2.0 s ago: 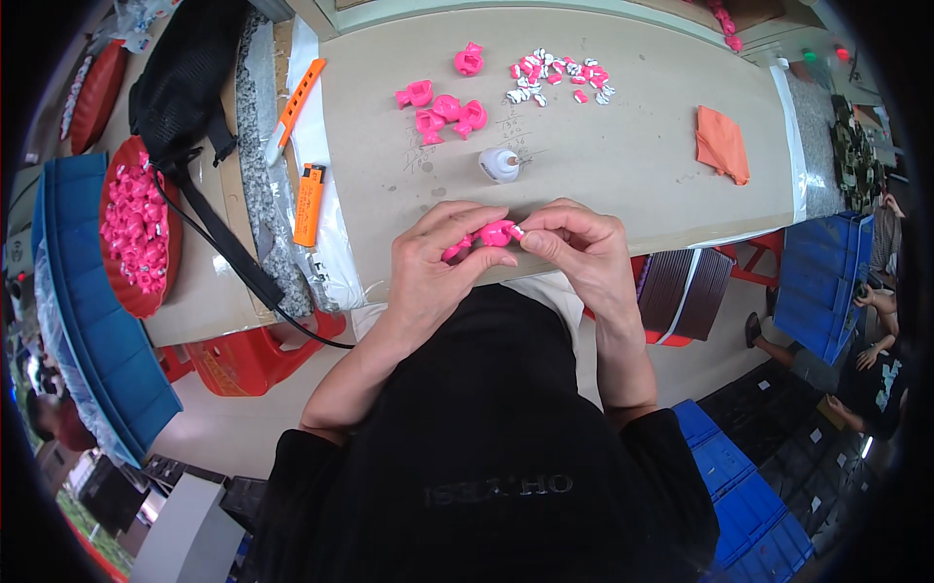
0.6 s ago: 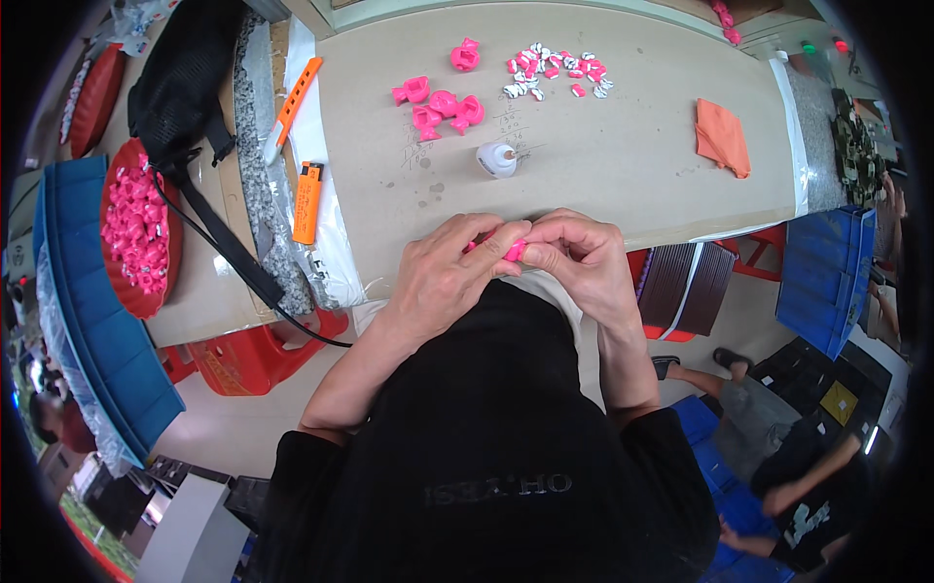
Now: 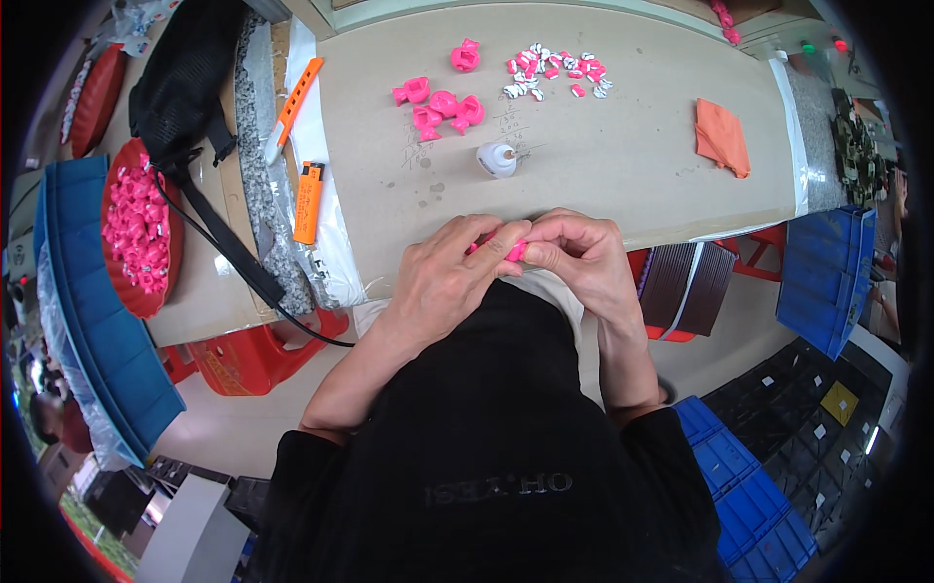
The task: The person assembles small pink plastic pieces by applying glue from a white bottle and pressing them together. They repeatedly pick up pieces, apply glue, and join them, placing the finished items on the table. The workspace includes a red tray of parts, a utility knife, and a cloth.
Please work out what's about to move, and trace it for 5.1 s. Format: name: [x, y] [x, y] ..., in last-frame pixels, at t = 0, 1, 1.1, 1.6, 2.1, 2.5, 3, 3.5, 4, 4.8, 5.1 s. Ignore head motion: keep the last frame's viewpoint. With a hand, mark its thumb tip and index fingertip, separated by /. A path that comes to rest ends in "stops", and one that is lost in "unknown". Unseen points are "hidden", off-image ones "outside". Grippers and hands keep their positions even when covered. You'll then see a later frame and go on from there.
white glue bottle: [496, 159] [496, 159] [496, 159] [496, 159] [496, 159] [496, 159] [496, 159] [496, 159] [496, 159] [499, 158] [514, 164]
pink plastic toy body: [514, 251] [504, 243] [504, 244] [506, 247] [495, 248] [498, 241] [503, 223] [498, 229] [489, 221] [470, 238] [471, 239]
pink plastic toy body: [473, 248] [463, 242] [465, 242] [464, 247] [457, 266] [448, 252] [444, 257] [452, 259] [448, 251] [428, 262] [428, 260]
left hand: [501, 262]/[520, 224] [504, 260]/[513, 214] [505, 262]/[512, 218] [506, 264]/[515, 221] [510, 269]/[497, 227] [494, 255]/[497, 225] [492, 237]/[497, 197] [499, 251]/[504, 209] [491, 243]/[498, 206] [472, 261]/[479, 224] [467, 256]/[480, 224]
right hand: [527, 246]/[523, 242] [516, 238]/[517, 238] [515, 240]/[516, 239] [516, 242]/[517, 241] [521, 241]/[511, 238] [525, 244]/[513, 231] [517, 248]/[517, 226] [515, 256]/[509, 240] [508, 257]/[502, 237] [490, 180]/[512, 137] [506, 174]/[519, 147]

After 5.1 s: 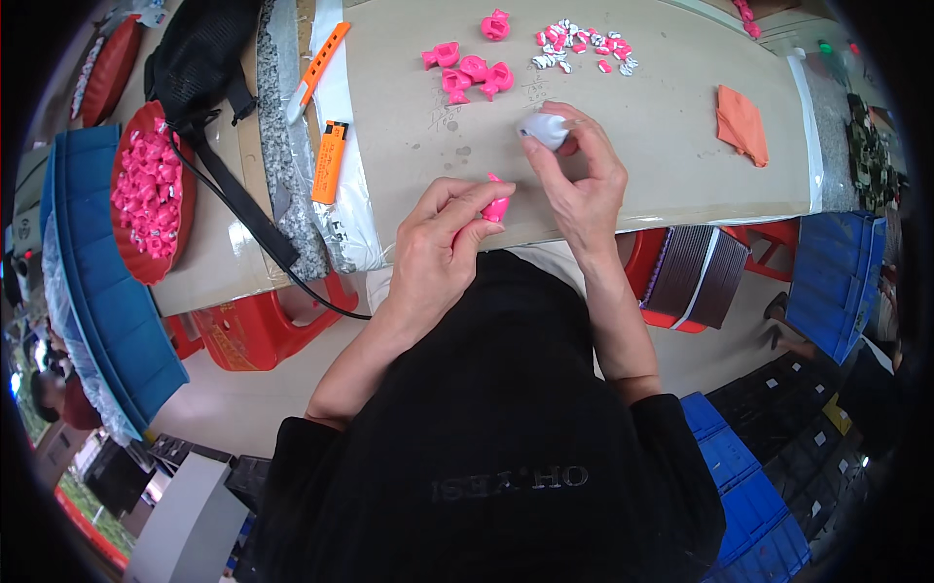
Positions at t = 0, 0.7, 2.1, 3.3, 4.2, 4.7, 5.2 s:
white glue bottle: [543, 131] [638, 223] [589, 241] [610, 179] [610, 172] [618, 162] [628, 158]
pink plastic toy body: [496, 204] [501, 193] [494, 196] [478, 190] [470, 180] [466, 185] hidden
pink plastic toy body: [452, 223] [453, 219] [446, 217] [436, 220] [437, 214] [430, 214] hidden
left hand: [491, 222]/[506, 189] [495, 216]/[506, 175] [494, 211]/[495, 177] [478, 209]/[480, 178] [475, 196]/[468, 165] [483, 199]/[457, 171] [151, 163]/[129, 173]
right hand: [533, 142]/[547, 116] [616, 245]/[628, 193] [565, 256]/[578, 216] [597, 197]/[598, 159] [599, 185]/[595, 153] [607, 174]/[605, 145] [622, 168]/[618, 142]

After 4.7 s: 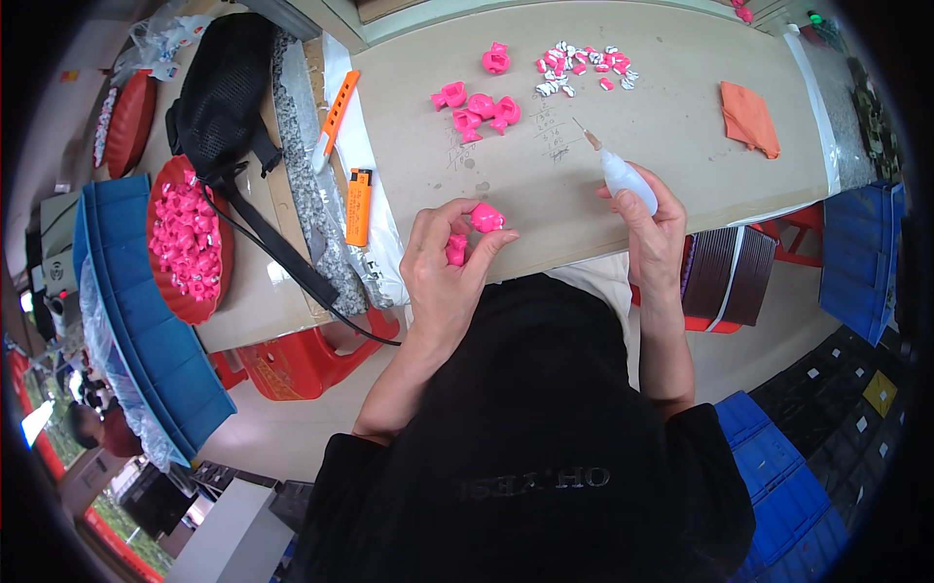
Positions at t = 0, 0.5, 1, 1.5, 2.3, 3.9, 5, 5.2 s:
white glue bottle: [626, 181] [637, 174] [636, 178] [621, 213] [599, 242] [623, 194] [541, 153] [541, 153]
pink plastic toy body: [467, 125] [467, 125] [467, 125] [490, 188] [503, 209] [500, 212] [511, 222] [537, 228]
small pink and white striped piece: hidden hidden hidden hidden hidden hidden [579, 133] [563, 229]
left hand: [503, 230]/[476, 206] [187, 217]/[166, 226] [453, 150]/[430, 123] [490, 201]/[487, 173] [503, 223]/[498, 195] [498, 225]/[496, 201] [508, 236]/[506, 211] [534, 241]/[530, 215]
right hand: [618, 193]/[614, 164] [633, 184]/[628, 157] [629, 186]/[623, 160] [602, 232]/[608, 193] [576, 257]/[594, 220] [605, 217]/[616, 183] [586, 145]/[586, 138] [574, 232]/[571, 226]

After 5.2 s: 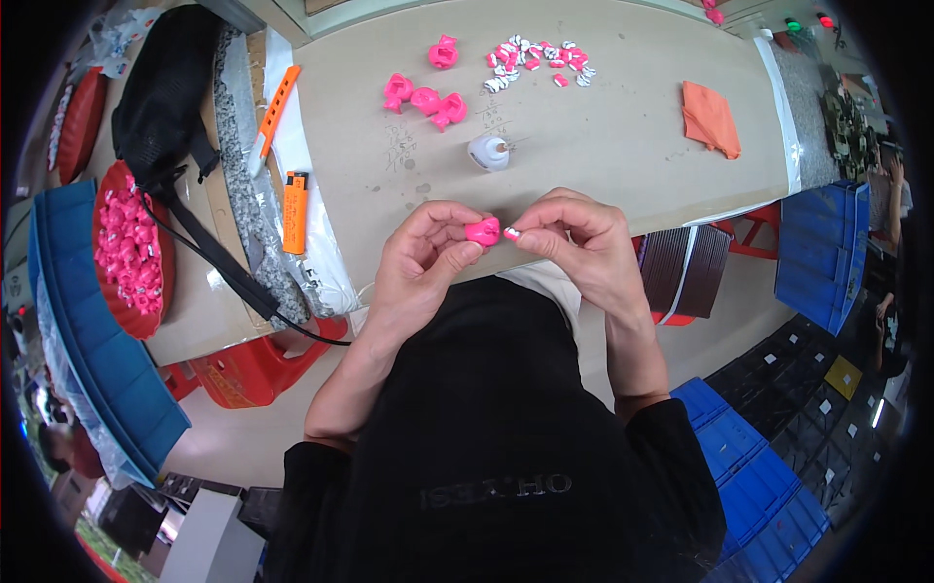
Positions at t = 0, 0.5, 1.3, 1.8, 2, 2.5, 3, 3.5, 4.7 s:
pink plastic toy body: [483, 232] [495, 245] [500, 258] [497, 253] [498, 256] [499, 256] [500, 260] [499, 262] [484, 249]
left hand: [480, 245]/[476, 217] [490, 254]/[497, 229] [489, 262]/[504, 245] [489, 257]/[502, 233] [489, 258]/[503, 235] [491, 257]/[506, 233] [489, 263]/[505, 240] [492, 263]/[505, 240] [495, 277]/[491, 231]
right hand: [522, 236]/[519, 229] [519, 246]/[523, 243] [518, 255]/[521, 252] [512, 252]/[515, 246] [514, 253]/[516, 248] [514, 254]/[509, 248] [514, 261]/[513, 252] [515, 262]/[513, 254] [543, 236]/[537, 217]

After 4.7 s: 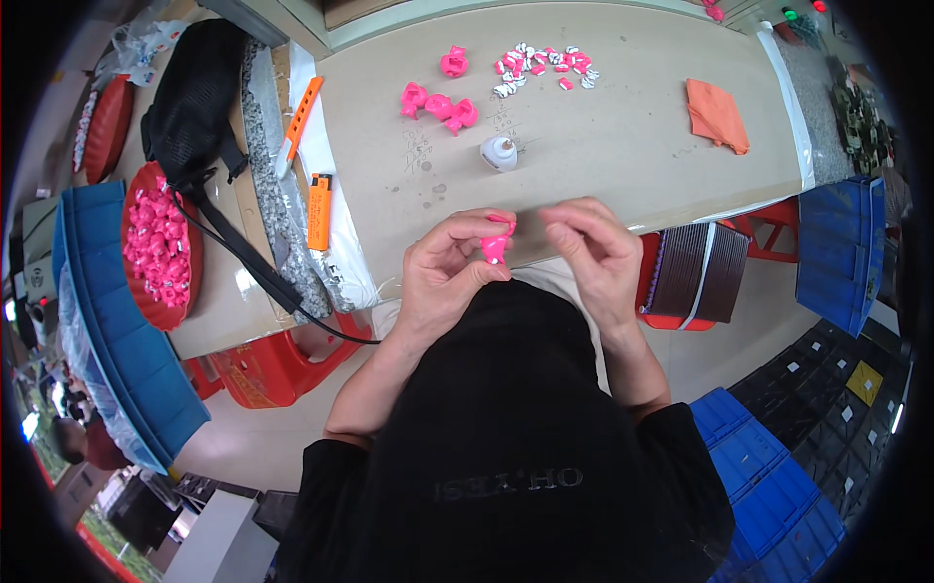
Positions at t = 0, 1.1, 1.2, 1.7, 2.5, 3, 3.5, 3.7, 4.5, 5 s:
white glue bottle: [499, 153] [492, 160] [497, 159] [507, 175] [536, 171] [578, 219] [561, 226] [560, 224] [565, 218] [565, 178]
pink plastic toy body: [496, 243] hidden hidden hidden [435, 219] [425, 220] [428, 222] [428, 222] [426, 222] [417, 229]
pink plastic toy body: [438, 106] [434, 110] [429, 109] [469, 199] [473, 199] [464, 195] [464, 198] [465, 197] [462, 196] [453, 203]
left hand: [507, 271]/[502, 226] [425, 125]/[426, 94] [421, 118]/[419, 93] [464, 195]/[469, 175] [469, 212]/[471, 177] [474, 210]/[467, 189] [479, 217]/[470, 188] [478, 218]/[469, 189] [478, 214]/[467, 186] [456, 215]/[458, 194]
right hand: [552, 230]/[546, 212] [488, 178]/[495, 143] [491, 175]/[500, 139] [490, 185]/[512, 148] [520, 185]/[532, 153] [551, 231]/[572, 191] [541, 236]/[553, 201] [539, 234]/[551, 200] [546, 225]/[557, 198] [548, 196]/[556, 163]

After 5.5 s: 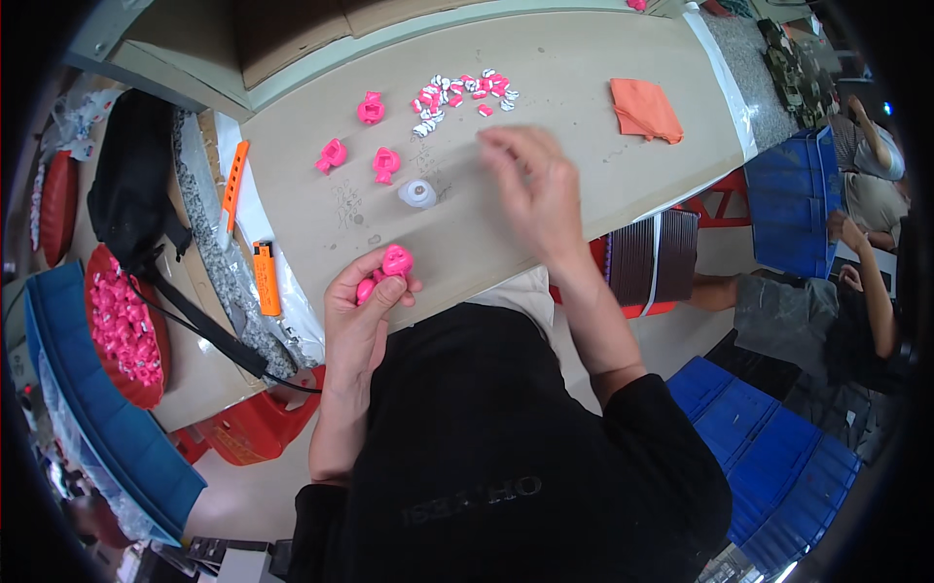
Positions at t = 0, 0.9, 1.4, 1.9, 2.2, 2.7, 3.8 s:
pink plastic toy body: [366, 289] [394, 283] [402, 291] [402, 297] [401, 296] [400, 297] [331, 233]
pink plastic toy body: [395, 262] [435, 261] [449, 272] [450, 277] [450, 276] [448, 278] [375, 224]
small pink and white striped piece: [485, 111] [444, 252] [462, 269] hidden hidden hidden [387, 226]
left hand: [397, 280]/[395, 250] [437, 271]/[433, 246] [447, 280]/[449, 254] [447, 283]/[449, 258] [446, 284]/[448, 258] [445, 286]/[445, 259] [350, 203]/[361, 190]
right hand: [486, 160]/[489, 135] [468, 268]/[457, 254] [464, 268]/[460, 260] [465, 273]/[462, 268] [465, 273]/[461, 266] [464, 274]/[460, 267] [424, 208]/[430, 173]

